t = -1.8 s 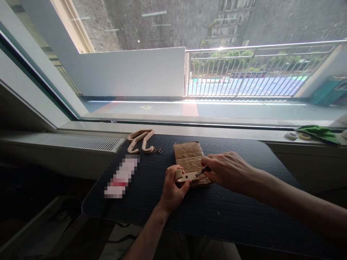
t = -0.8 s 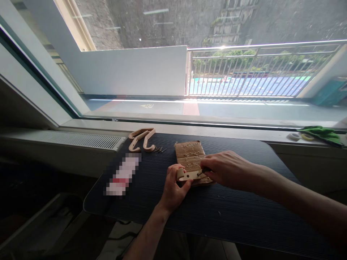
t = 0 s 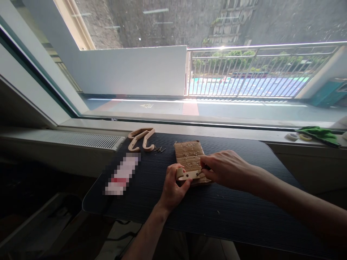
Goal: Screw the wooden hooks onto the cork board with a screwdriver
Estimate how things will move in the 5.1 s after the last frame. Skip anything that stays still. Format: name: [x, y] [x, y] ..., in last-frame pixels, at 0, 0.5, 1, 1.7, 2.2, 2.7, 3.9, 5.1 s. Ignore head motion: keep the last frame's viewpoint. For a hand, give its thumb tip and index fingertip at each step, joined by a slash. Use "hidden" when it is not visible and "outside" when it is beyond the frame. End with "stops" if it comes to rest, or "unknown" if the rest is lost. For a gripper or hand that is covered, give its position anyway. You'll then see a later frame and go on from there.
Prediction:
right hand: [205, 168]/[208, 169] [202, 170]/[205, 173] [203, 163]/[207, 167] [206, 169]/[208, 174] [206, 169]/[209, 173] [206, 172]/[207, 177] [207, 170]/[210, 173] [200, 152]/[195, 156]

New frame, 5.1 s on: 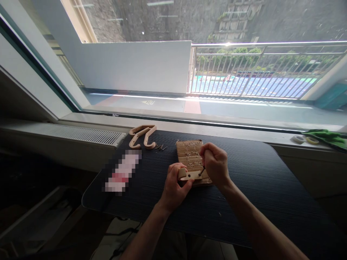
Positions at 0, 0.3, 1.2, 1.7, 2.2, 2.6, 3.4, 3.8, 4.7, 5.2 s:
brown cork board: [192, 160] [192, 160] [192, 160] [197, 159] [179, 130] [172, 134] [177, 135] [179, 135] stops
wooden hook: [194, 176] [195, 176] [196, 177] [199, 173] [195, 143] [186, 146] [191, 149] stops
black-handled screwdriver: [203, 168] [204, 168] [222, 161] [218, 154] [223, 140] [208, 153] stops
left hand: [190, 179]/[186, 168] [190, 179]/[184, 162] [188, 184]/[179, 163] [182, 162]/[181, 161] [183, 139]/[181, 135] [175, 141]/[175, 136] [182, 143]/[179, 137] [183, 144]/[181, 137] [187, 145]/[187, 140] [186, 144]/[185, 140]
right hand: [204, 153]/[199, 157] [202, 158]/[198, 159] [221, 163]/[216, 162] [223, 156]/[217, 153] [224, 143]/[223, 139] [210, 158]/[210, 151] [210, 159]/[206, 154] stops

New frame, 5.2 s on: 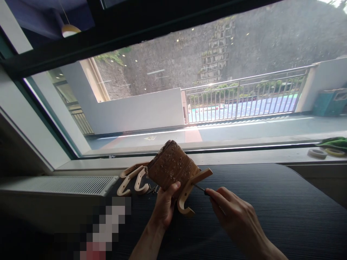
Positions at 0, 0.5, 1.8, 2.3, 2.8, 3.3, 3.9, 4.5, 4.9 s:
brown cork board: [173, 168] [173, 168] [175, 168] [176, 169] [177, 169] [178, 170] [180, 170] stops
black-handled screwdriver: [207, 193] [206, 193] [205, 195] [207, 197] [205, 198] [206, 200] [204, 197] [206, 197] [207, 198]
left hand: [179, 182]/[179, 176] [178, 182]/[178, 175] [180, 185]/[180, 179] [181, 189]/[181, 183] [182, 190]/[180, 187] [181, 192]/[180, 189] [183, 193]/[182, 188] [185, 193]/[185, 187] [187, 193]/[186, 190]
right hand: [215, 199]/[206, 192] [216, 202]/[203, 194] [211, 202]/[205, 192] [208, 201]/[205, 194] [209, 205]/[203, 195] [208, 206]/[205, 197] [205, 202]/[202, 197] [207, 201]/[201, 197] [211, 205]/[203, 197]

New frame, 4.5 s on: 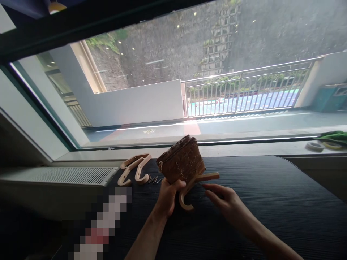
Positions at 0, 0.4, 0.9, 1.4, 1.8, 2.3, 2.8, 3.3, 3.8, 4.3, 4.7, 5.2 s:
brown cork board: [182, 161] [182, 161] [180, 160] [174, 157] [172, 158] [176, 158] stops
wooden hook: [191, 184] [193, 183] [192, 182] [189, 178] stops
left hand: [185, 183]/[185, 177] [187, 183]/[186, 180] [184, 180]/[184, 177] [181, 174]/[181, 170] [181, 178]/[181, 175] [183, 182]/[182, 179] [182, 182]/[182, 179] [181, 181]/[179, 179] stops
right hand: [206, 191]/[201, 187] [210, 194]/[202, 187] [211, 193]/[204, 180] [211, 190]/[210, 187] [212, 191]/[202, 183] [211, 189]/[208, 183] [209, 190]/[207, 186] [212, 190]/[205, 184] [209, 187]/[206, 188] [211, 190]/[206, 186] [209, 188]/[207, 187] [211, 192]/[206, 190]

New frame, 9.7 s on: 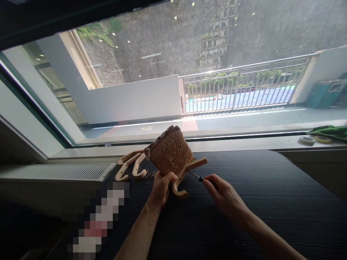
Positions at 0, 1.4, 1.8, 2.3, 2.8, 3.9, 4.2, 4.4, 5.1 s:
right hand: [204, 180]/[203, 185] [208, 183]/[202, 178] [204, 182]/[204, 181] [208, 185]/[203, 178] [204, 181]/[204, 181] [204, 179]/[202, 180] [208, 183]/[203, 177] [206, 183]/[202, 181] [207, 182]/[202, 177]

